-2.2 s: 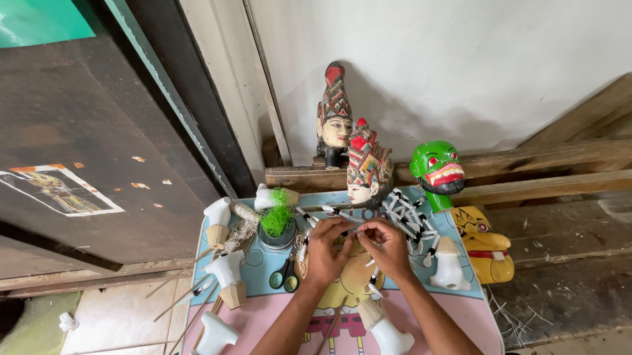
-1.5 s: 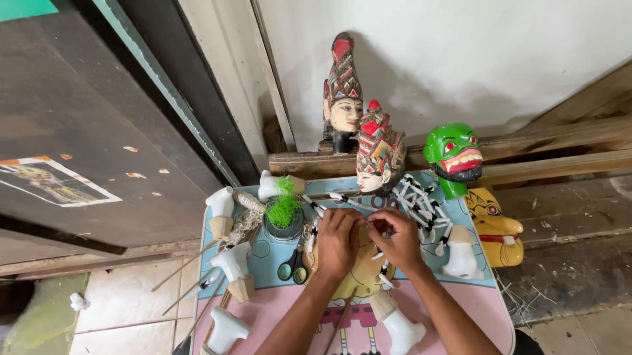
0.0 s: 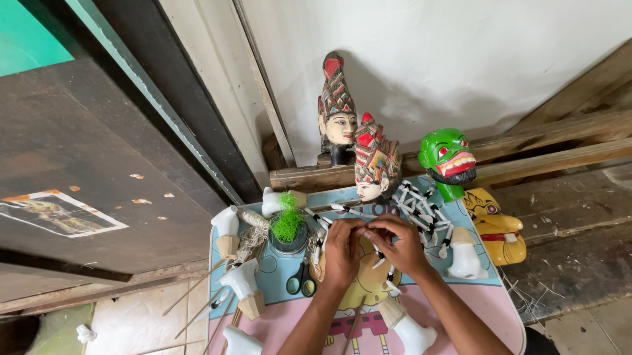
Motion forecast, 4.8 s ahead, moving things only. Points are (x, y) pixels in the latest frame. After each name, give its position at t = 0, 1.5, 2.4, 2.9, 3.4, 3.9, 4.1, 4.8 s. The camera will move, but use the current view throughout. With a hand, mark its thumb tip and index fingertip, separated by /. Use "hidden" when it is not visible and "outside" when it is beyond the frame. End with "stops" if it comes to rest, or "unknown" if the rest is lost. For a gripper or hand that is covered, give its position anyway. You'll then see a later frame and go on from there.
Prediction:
white puppet arm with black bands: (378, 251) (375, 239) (376, 241) (379, 239) (382, 237) (386, 235) stops
left hand: (361, 228)/(365, 225) (362, 240)/(364, 221) (368, 238)/(368, 225) (371, 235)/(371, 222) (377, 228)/(378, 221) (359, 228)/(363, 226) (357, 227)/(360, 227) (377, 240)/(370, 226)
right hand: (367, 228)/(364, 225) (403, 212)/(398, 212) (389, 216)/(387, 215) (391, 216)/(386, 215) (380, 226)/(376, 221) (373, 229)/(370, 225) (373, 230)/(371, 224) (378, 224)/(375, 222)

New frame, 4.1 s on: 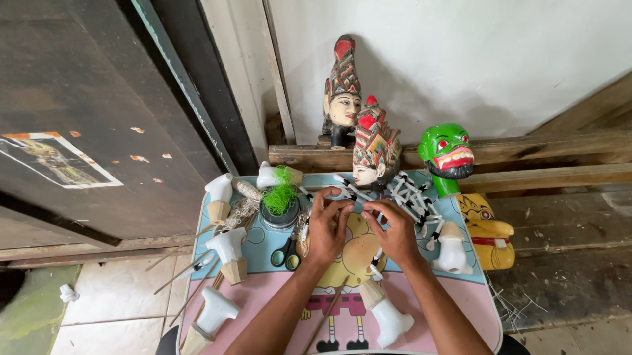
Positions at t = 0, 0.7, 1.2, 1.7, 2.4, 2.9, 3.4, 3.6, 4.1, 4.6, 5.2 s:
left hand: (348, 205)/(351, 206) (366, 220)/(361, 206) (363, 219)/(362, 205) (346, 202)/(350, 200) (354, 210)/(360, 202) (361, 219)/(364, 212) (362, 227)/(364, 223) (361, 226)/(364, 221) (354, 225)/(351, 193) (366, 221)/(359, 201) (359, 214)/(360, 212)
right hand: (364, 211)/(363, 205) (370, 206)/(366, 203) (368, 208)/(363, 207) (363, 212)/(360, 212) (368, 210)/(364, 210) (379, 207)/(374, 207) (377, 206)/(372, 206) (383, 204)/(379, 205) (377, 204)/(375, 202) stops

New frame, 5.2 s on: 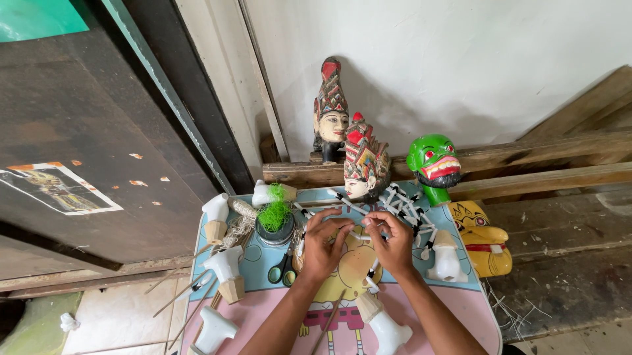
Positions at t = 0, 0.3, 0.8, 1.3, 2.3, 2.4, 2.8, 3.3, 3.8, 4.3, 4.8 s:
left hand: (352, 226)/(353, 225) (347, 222)/(350, 219) (343, 220)/(341, 215) (357, 232)/(353, 225) (357, 230)/(358, 227) (356, 230)/(357, 226) (356, 229)/(355, 230) (354, 230)/(358, 226) (353, 228)/(354, 227) stops
right hand: (369, 220)/(368, 218) (357, 228)/(356, 226) (359, 223)/(356, 218) (360, 225)/(353, 231) (365, 223)/(364, 229) (367, 224)/(365, 228) (372, 219)/(370, 222) (364, 224)/(364, 228) (359, 226)/(356, 223) (365, 229)/(358, 231) (361, 259)/(369, 261)

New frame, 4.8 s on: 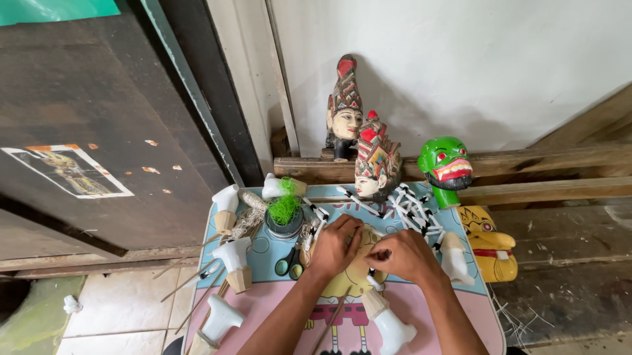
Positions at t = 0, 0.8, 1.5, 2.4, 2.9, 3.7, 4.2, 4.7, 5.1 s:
white puppet arm with black bands: (372, 272) (369, 237) (377, 227) (380, 227) (384, 228) (384, 227) (383, 225) (384, 224) (370, 223)
right hand: (369, 257)/(378, 259) (363, 238)/(363, 234) (371, 225)/(367, 220) (371, 226)/(367, 220) (366, 221)/(364, 219) (365, 220)/(365, 222) (368, 220)/(367, 222) (370, 223)/(365, 224) (367, 225)/(362, 206)

